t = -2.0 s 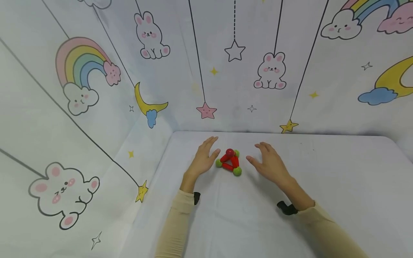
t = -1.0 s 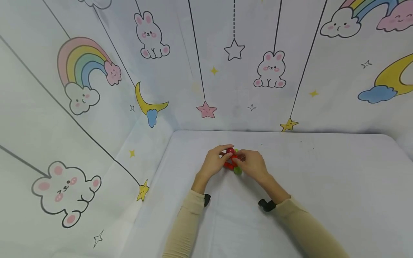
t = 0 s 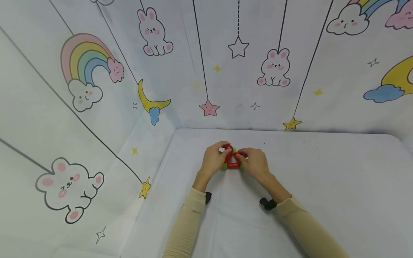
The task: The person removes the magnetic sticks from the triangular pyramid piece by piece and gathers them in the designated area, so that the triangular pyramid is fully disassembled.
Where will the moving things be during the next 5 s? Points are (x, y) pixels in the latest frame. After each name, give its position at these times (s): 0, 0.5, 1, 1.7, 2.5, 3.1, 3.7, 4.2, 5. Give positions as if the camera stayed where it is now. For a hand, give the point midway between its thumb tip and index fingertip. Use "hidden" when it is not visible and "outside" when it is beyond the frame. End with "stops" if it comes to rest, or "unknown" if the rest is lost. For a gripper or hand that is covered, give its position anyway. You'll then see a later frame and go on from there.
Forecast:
red magnetic ball: (228, 148) (220, 147) (214, 149) (213, 154) (213, 157) stops
green magnetic ball: (242, 166) (244, 163) (245, 161) (246, 157) stops
red magnetic stick: (227, 158) (223, 157) (220, 158) (220, 160) (220, 161) (220, 162) (220, 162) (220, 162) hidden
red magnetic stick: hidden (226, 149) (221, 149) (221, 151) (221, 153) (220, 153) (220, 153) (220, 153) (218, 156)
red magnetic stick: (238, 156) (245, 154) (250, 153) (255, 153) (255, 158) stops
left hand: (232, 148) (222, 146) (217, 147) (213, 152) stops
right hand: (239, 155) (247, 151) (253, 149) (262, 152) (263, 156) (242, 148) (220, 148) (218, 151) (217, 155)

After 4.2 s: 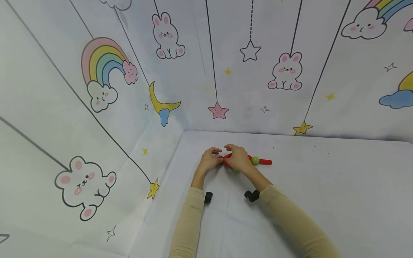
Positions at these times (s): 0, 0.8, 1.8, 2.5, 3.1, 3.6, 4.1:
red magnetic ball: (221, 160) (221, 160) (216, 157) (211, 147) stops
left hand: (223, 156) (224, 157) (217, 153) (212, 143) (209, 142) (206, 140) (216, 144)
right hand: (226, 153) (225, 158) (227, 160) (228, 160) (234, 159) (240, 161) (243, 164)

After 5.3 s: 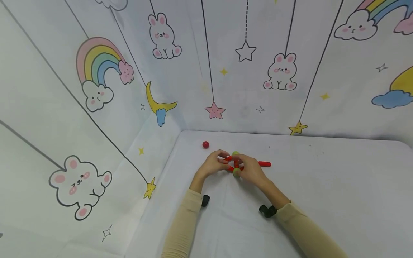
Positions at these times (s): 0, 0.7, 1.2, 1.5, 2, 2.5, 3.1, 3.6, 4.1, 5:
red magnetic stick: (230, 168) (228, 168) (229, 169) (228, 168) (220, 163) (208, 157) (200, 154) stops
left hand: (230, 162) (228, 161) (228, 161) (227, 160) (219, 156) (204, 150) (197, 149) (197, 149) (197, 150) (207, 147)

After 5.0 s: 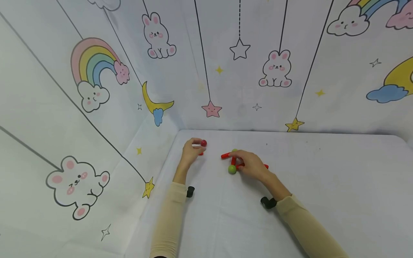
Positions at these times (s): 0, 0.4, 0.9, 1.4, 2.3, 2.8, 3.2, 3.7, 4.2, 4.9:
green magnetic ball: (232, 169) (231, 168) (231, 168) (231, 168) (231, 168) (226, 160) (223, 150) (220, 145) (220, 144) (219, 142)
green magnetic ball: (234, 152) hidden hidden hidden hidden hidden hidden hidden hidden (249, 156)
red magnetic stick: (226, 156) (229, 154) (229, 153) (231, 152) (232, 153) hidden hidden hidden hidden (240, 155)
red magnetic stick: (266, 166) hidden hidden hidden hidden (263, 185) stops
red magnetic stick: (234, 161) (235, 161) (236, 161) (237, 160) (238, 161) (240, 163) stops
left hand: (204, 145) (213, 149) (228, 160) (233, 162) (232, 164) (226, 158) (223, 148) (221, 143) (220, 142) (217, 140)
right hand: (235, 162) (234, 162) (234, 162) (235, 161) (234, 162) (236, 164) (236, 164) (235, 165) (236, 162) (248, 153)

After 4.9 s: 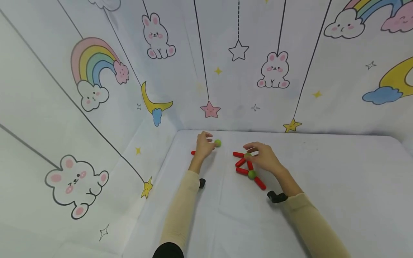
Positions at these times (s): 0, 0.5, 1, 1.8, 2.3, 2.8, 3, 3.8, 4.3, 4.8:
red magnetic stick: (242, 171) (242, 171) (242, 171) (243, 173) (242, 172) (242, 171) (242, 171) (212, 159) (200, 157) (196, 157)
left hand: (215, 141) (222, 148) (240, 162) (242, 169) (241, 166) (240, 166) (240, 166) (208, 153) (195, 152) (191, 152)
right hand: (246, 153) (252, 154) (251, 163) stops

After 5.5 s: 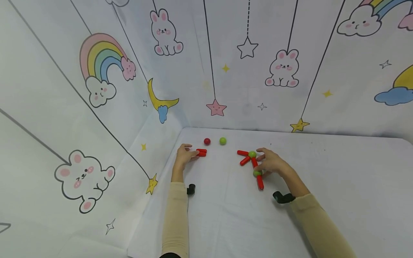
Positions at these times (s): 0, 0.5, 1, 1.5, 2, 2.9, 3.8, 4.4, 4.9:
green magnetic ball: (252, 154) (251, 155) (249, 157) (243, 162) (251, 161) (244, 157) stops
red magnetic stick: (243, 153) (241, 154) (238, 158) (234, 167) (242, 166) hidden hidden hidden hidden
red magnetic stick: (260, 183) (262, 183) (253, 177) (254, 178) (262, 177) (250, 175) (249, 172) (248, 172) (245, 172)
red magnetic stick: (245, 161) (244, 162) (243, 166) (244, 172) (252, 171) (243, 165) stops
left hand: (196, 149) (194, 147) (196, 142) (217, 148) (238, 158) (247, 167) (250, 169) (246, 165) (244, 164)

